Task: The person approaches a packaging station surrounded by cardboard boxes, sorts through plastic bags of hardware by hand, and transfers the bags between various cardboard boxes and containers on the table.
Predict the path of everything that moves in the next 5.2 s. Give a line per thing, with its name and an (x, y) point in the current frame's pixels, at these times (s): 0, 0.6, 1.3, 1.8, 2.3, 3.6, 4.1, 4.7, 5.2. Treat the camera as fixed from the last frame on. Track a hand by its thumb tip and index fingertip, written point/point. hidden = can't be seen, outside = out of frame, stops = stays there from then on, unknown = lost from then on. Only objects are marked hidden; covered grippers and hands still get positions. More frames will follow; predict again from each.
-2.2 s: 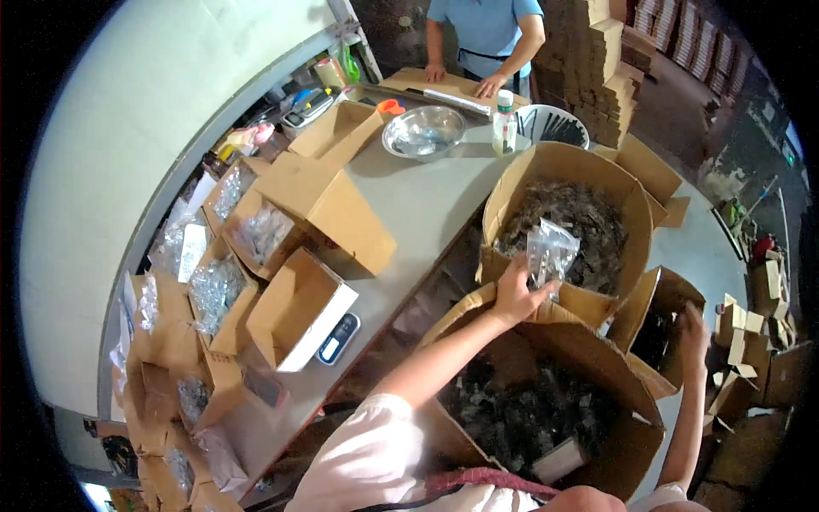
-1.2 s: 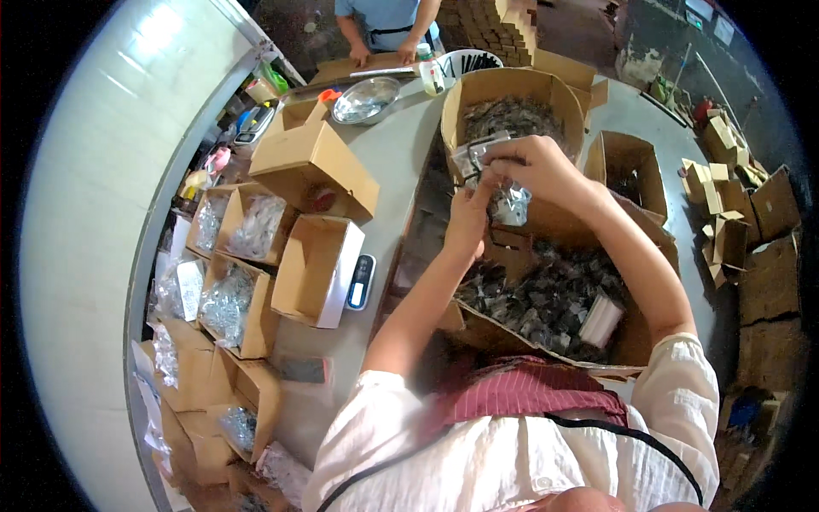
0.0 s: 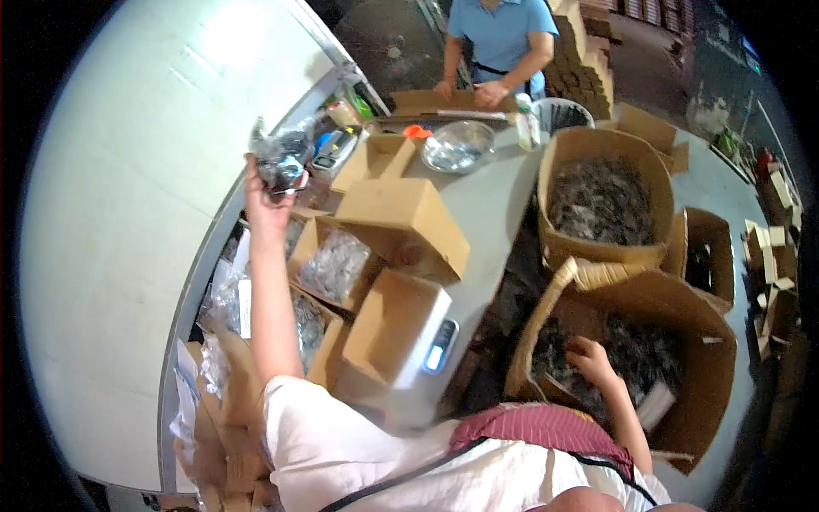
bunch of clear hardware bags: (283, 156) (360, 158) (372, 164) hidden hidden hidden hidden hidden hidden
thin black hex keys: hidden hidden hidden hidden hidden hidden (636, 439) (612, 367) (505, 182)
left hand: (249, 161)/(269, 150) (351, 156)/(355, 157) (300, 165)/(318, 171) (327, 303)/(338, 300) (559, 453)/(556, 446) (521, 451)/(508, 451) (551, 462)/(541, 464) (573, 493)/(578, 486) outside/(363, 510)
right hand: (573, 358)/(573, 348) (601, 364)/(600, 362) (583, 350)/(581, 345) (614, 409)/(611, 395) (705, 424)/(705, 418) (603, 403)/(604, 396) (636, 435)/(632, 434) (679, 448)/(679, 416) (521, 204)/(514, 188)

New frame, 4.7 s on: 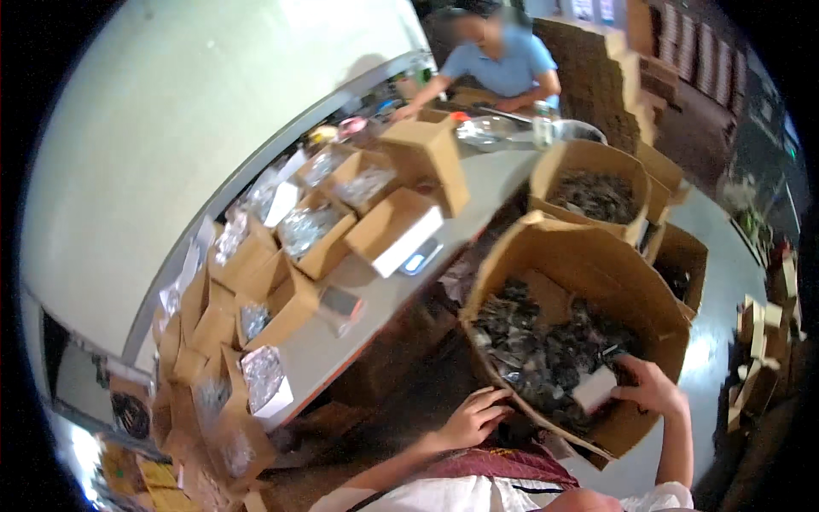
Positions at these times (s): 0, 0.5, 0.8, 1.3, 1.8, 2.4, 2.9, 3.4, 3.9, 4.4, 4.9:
thin black hex keys: (560, 312) (488, 125) (466, 120) hidden hidden hidden hidden hidden hidden hidden hidden
clear bags of black parts: hidden hidden hidden hidden hidden hidden outside outside (231, 457) (208, 365) (368, 101)
left hand: (498, 416)/(505, 408) (302, 391)/(301, 385) (279, 375)/(275, 374) (246, 381)/(238, 380) outside outside outside outside outside (189, 375)/(194, 378) (363, 96)/(359, 100)
right hand: (615, 392)/(617, 360) (494, 136)/(494, 132) (467, 123)/(469, 125) (431, 124)/(424, 124) unknown

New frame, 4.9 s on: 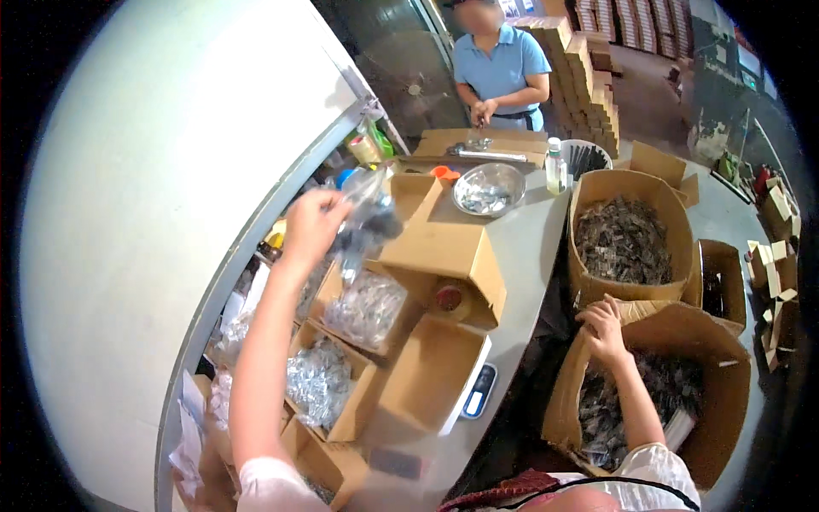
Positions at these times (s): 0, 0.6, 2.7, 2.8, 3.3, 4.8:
clear bags of black parts: (366, 223) (496, 187) hidden hidden hidden hidden
left hand: (348, 207)/(341, 213) (450, 130)/(448, 132) outside outside outside (212, 511)/(216, 509)
right hand: (586, 330)/(583, 320) (598, 330)/(594, 324) (234, 462)/(236, 461) (237, 481)/(238, 480) (275, 483)/(276, 480) (261, 477)/(263, 469)

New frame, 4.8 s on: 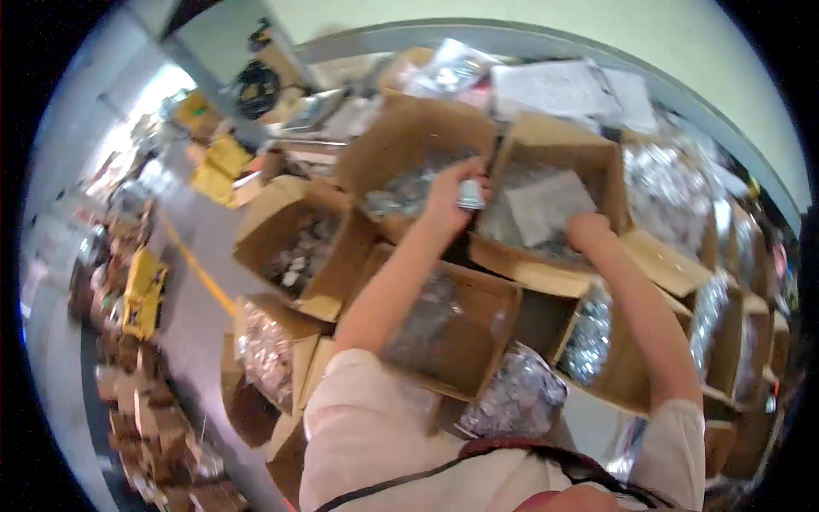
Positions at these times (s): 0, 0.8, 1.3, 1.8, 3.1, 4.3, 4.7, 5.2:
small bag of silver brackets: (470, 193) (495, 225) (556, 250) (556, 251) (607, 281) (687, 455) stops
clear bag of small fittings: hidden (546, 177) (578, 227) (576, 227) (630, 261) hidden hidden hidden
small packet of white parts: hidden hidden hidden (683, 225) (639, 287) (694, 470) stops
small clear bag of fasteners: hidden hidden hidden hidden (738, 279) (705, 452) stops
left hand: (471, 164)/(477, 169) (513, 181)/(499, 166) (575, 214)/(584, 201) (585, 219)/(590, 209) (636, 265)/(638, 232) (736, 270)/(733, 263) (733, 271)/(728, 270) (756, 328)/(752, 319)
right hand: (563, 236)/(571, 235) (577, 204)/(570, 184) (642, 211)/(646, 192) (677, 220)/(676, 218) (760, 301)/(765, 283) outside stops

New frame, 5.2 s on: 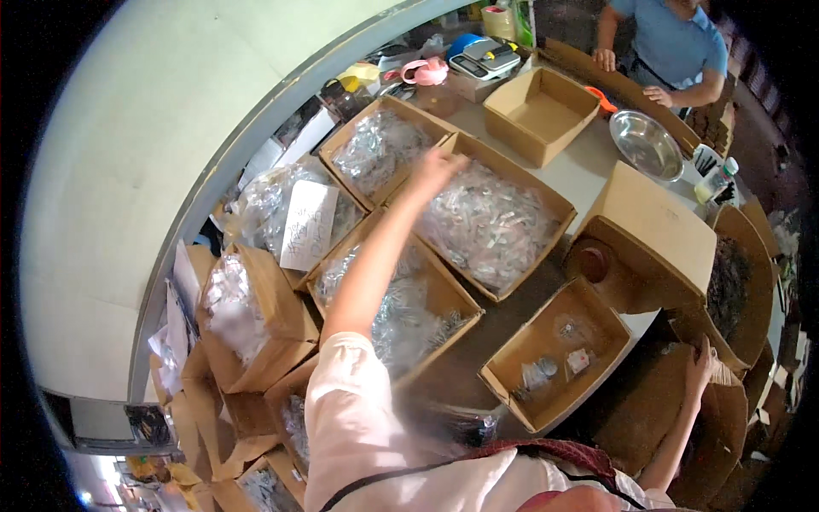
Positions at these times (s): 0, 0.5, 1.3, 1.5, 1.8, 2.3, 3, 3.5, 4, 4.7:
small clear bag of bolts: hidden (477, 172) (526, 389) (526, 389) (526, 389) (526, 389) hidden hidden hidden hidden
clear bag of silver screws: hidden hidden hidden hidden hidden (394, 294) (435, 283) (550, 334) stops
small bag of bluish metal fittings: hidden hidden hidden hidden hidden hidden hidden hidden (296, 405) (416, 386)
left hand: (461, 164)/(453, 163) (475, 180)/(474, 188) (459, 270)/(454, 250) (440, 301)/(431, 254) (436, 314)/(443, 266) (429, 311)/(432, 300) (424, 309)/(426, 301) (308, 342)/(295, 336) (327, 399)/(311, 391) (384, 395)/(384, 383)
right hand: (695, 350)/(704, 336) (678, 348)/(698, 319) (661, 328)/(675, 299) (677, 347)/(684, 328) (677, 349)/(684, 332) (667, 351)/(666, 341) (691, 422)/(688, 403) (716, 374)/(724, 361) (697, 353)/(713, 343) (695, 358)/(709, 349)

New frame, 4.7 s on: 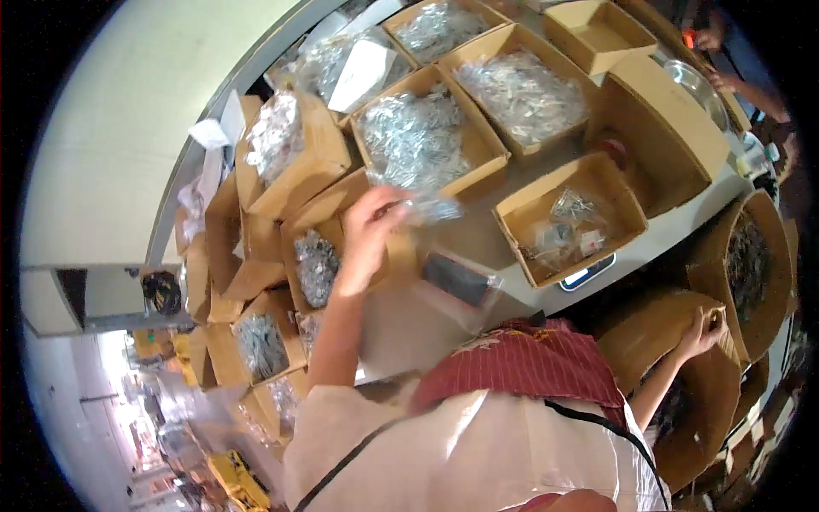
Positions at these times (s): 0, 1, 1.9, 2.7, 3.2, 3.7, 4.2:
clear bag of wooden dowels: hidden hidden hidden hidden (257, 413) (205, 398) (215, 412)
left hand: (398, 210)/(402, 199) (285, 323)/(276, 316) (269, 385)/(274, 385) (264, 418)/(264, 416) (259, 407)/(257, 408) (194, 400)/(200, 398) (204, 411)/(210, 411)
right hand: (706, 309)/(721, 308) (436, 330)/(419, 318) (409, 331)/(399, 314) (404, 323)/(392, 310) (422, 306)/(414, 289) (429, 300)/(426, 284) (429, 304)/(432, 285)

